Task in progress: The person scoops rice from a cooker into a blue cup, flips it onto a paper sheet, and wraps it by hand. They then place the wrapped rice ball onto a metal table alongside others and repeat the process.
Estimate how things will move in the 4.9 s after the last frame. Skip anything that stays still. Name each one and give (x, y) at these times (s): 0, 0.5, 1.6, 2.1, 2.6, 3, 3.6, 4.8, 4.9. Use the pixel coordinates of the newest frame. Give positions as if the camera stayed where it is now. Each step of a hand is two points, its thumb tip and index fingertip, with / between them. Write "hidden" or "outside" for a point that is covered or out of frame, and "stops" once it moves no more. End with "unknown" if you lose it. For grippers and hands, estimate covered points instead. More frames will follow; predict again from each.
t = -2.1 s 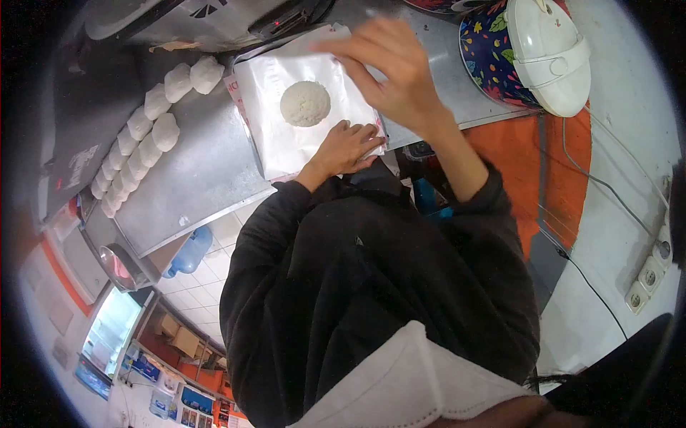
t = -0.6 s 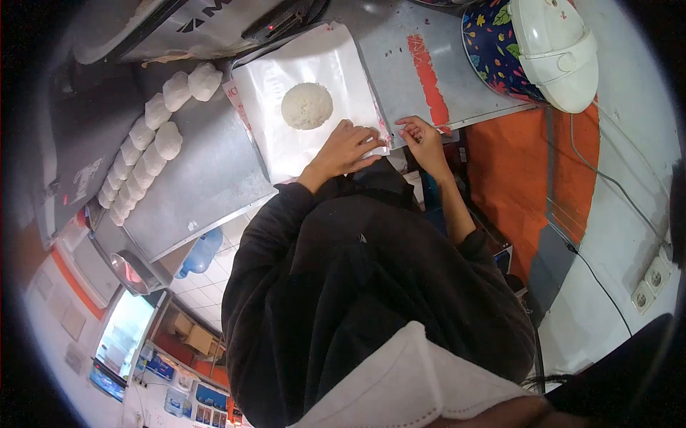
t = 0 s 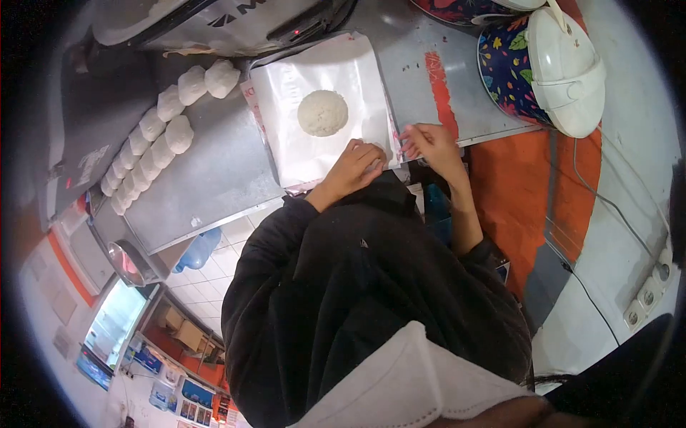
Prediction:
white wrapping paper sheet: (323, 113) (320, 116) (325, 126) (328, 132) (328, 131) (328, 121) stops
left hand: (378, 164)/(380, 157) (327, 91)/(325, 72) (328, 89)/(337, 84) (341, 120)/(359, 100) (346, 141)/(353, 119) (299, 146)/(302, 130) (303, 124)/(297, 110) (298, 121)/(292, 116) (298, 122)/(292, 116)
right hand: (410, 126)/(406, 128) (351, 68)/(351, 58) (364, 111)/(357, 95) (373, 169)/(362, 147) (348, 124)/(347, 115) (365, 105)/(373, 98) (357, 104)/(356, 90) (354, 101)/(358, 91) (356, 92)/(357, 84)

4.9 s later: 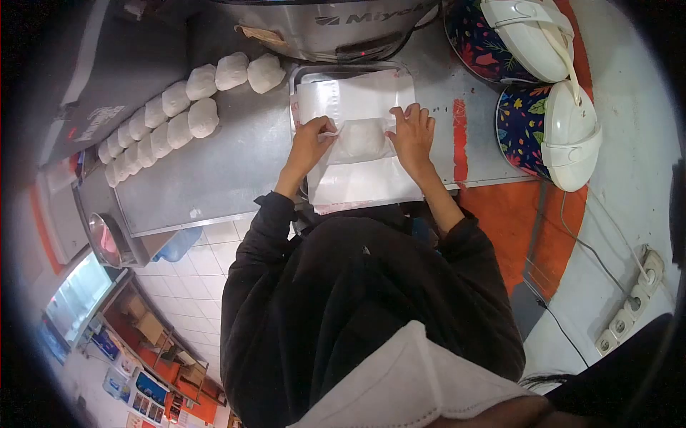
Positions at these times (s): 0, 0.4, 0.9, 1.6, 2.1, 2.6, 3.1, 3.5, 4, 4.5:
white wrapping paper sheet: (360, 141) (362, 144) (362, 143) (363, 154) (358, 153) (336, 168) (234, 111) (232, 98) hidden hidden
left hand: (333, 136)/(329, 130) (332, 150)/(334, 141) (324, 158)/(334, 144) (357, 131)/(355, 130) (355, 154)/(340, 144) (347, 188)/(332, 149) (249, 111)/(232, 101) (243, 101)/(214, 85) outside outside
right hand: (393, 122)/(397, 115) (388, 145)/(382, 135) (392, 152)/(388, 143) (383, 153)/(380, 141) (374, 150)/(372, 134) (339, 142)/(319, 140) outside outside outside outside

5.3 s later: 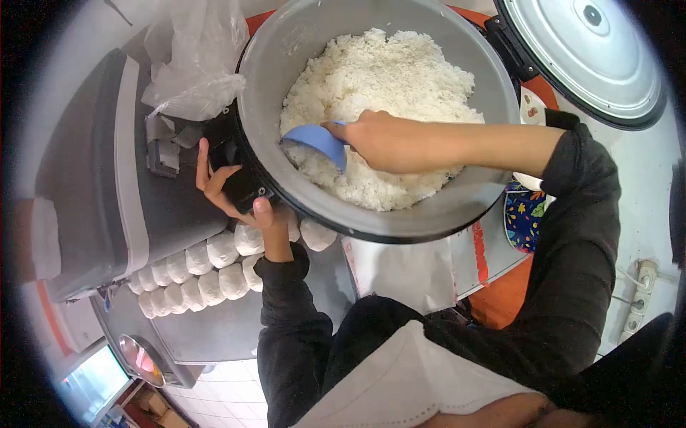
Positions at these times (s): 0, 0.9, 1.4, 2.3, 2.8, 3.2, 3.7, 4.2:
blue plastic rice scoop cup: (318, 142) (336, 129) (332, 78) (396, 255) (437, 179) hidden hidden hidden
mound of white rice: hidden hidden (314, 104) (399, 248) (412, 274) stops
left hand: (262, 195)/(236, 165) (255, 194)/(233, 162) (255, 190)/(228, 160) (395, 301)/(379, 258) (411, 294)/(398, 271) unknown
right hand: (363, 147)/(326, 127) (374, 168)/(341, 137) (386, 152)/(355, 133) (435, 274)/(412, 277) (503, 244)/(511, 245) unknown

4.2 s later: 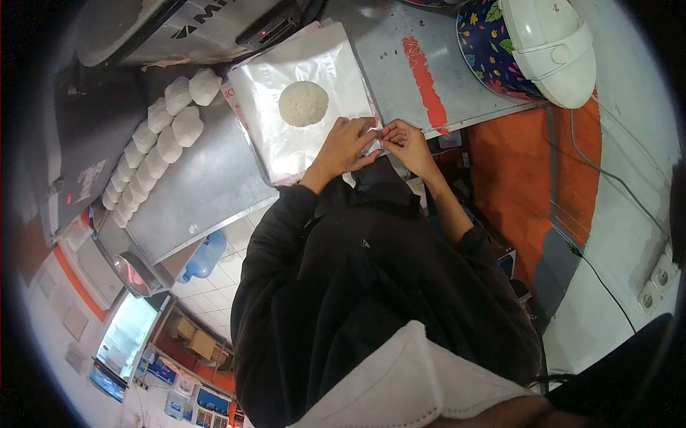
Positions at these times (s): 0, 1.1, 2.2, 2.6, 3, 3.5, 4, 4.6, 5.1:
white wrapping paper sheet: (304, 105) (302, 105) (310, 122) (308, 125) (310, 121) (302, 117) (307, 106) stops
left hand: (376, 150)/(379, 132) (366, 144)/(363, 127) (306, 100)/(324, 79) (319, 106)/(329, 78) (322, 89)/(326, 77) (316, 125)/(321, 105) (276, 113)/(268, 106) (283, 137)/(284, 122) (277, 113)/(279, 109)
right hand: (381, 141)/(384, 133) (353, 103)/(365, 92) (358, 106)/(356, 101) (350, 157)/(337, 139) (354, 137)/(344, 125) (333, 108)/(336, 100) (334, 92)/(338, 86) (334, 105)/(325, 96) (327, 90)/(321, 80)

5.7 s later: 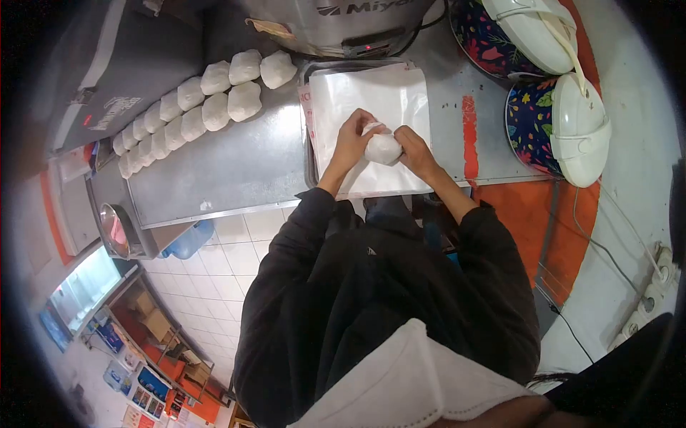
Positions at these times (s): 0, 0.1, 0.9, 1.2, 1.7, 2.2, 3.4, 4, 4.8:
white wrapping paper sheet: (383, 147) (385, 143) (384, 154) (282, 118) (295, 104) (268, 94) (275, 93) stops
left hand: (376, 120)/(370, 117) (373, 115)/(364, 113) (399, 179)/(391, 137) (293, 121)/(283, 111) (301, 116)/(276, 93) (273, 64)/(241, 55) outside outside outside
right hand: (395, 149)/(396, 136) (398, 150)/(400, 136) (392, 133)/(374, 132) (304, 93)/(311, 86) (282, 80)/(271, 78) outside outside outside outside

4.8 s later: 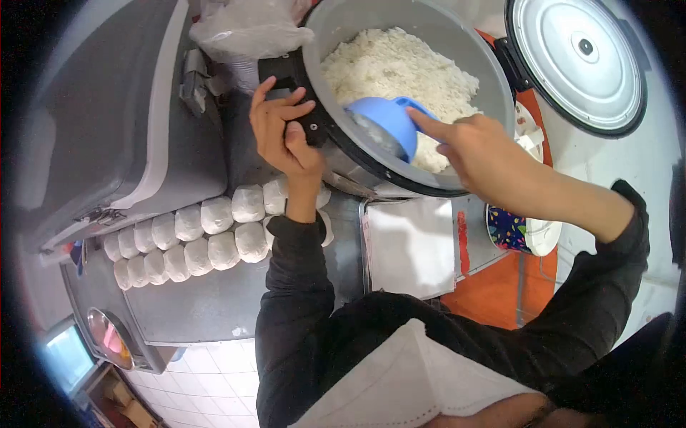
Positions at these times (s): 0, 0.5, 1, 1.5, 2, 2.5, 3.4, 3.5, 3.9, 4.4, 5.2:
blue plastic rice scoop cup: (386, 123) (353, 82) (468, 184) (401, 250) (442, 186) hidden hidden hidden hidden hidden hidden
mound of white rice: hidden (346, 83) (482, 196) (438, 231) (408, 253) stops
left hand: (298, 118)/(308, 100) (294, 117)/(304, 102) (399, 241)/(406, 224) (395, 277)/(391, 233) (397, 265)/(393, 241) unknown
right hand: (434, 153)/(406, 113) (412, 114)/(388, 88) (498, 254)/(480, 237) (441, 258)/(433, 249) (487, 229)/(494, 220) unknown

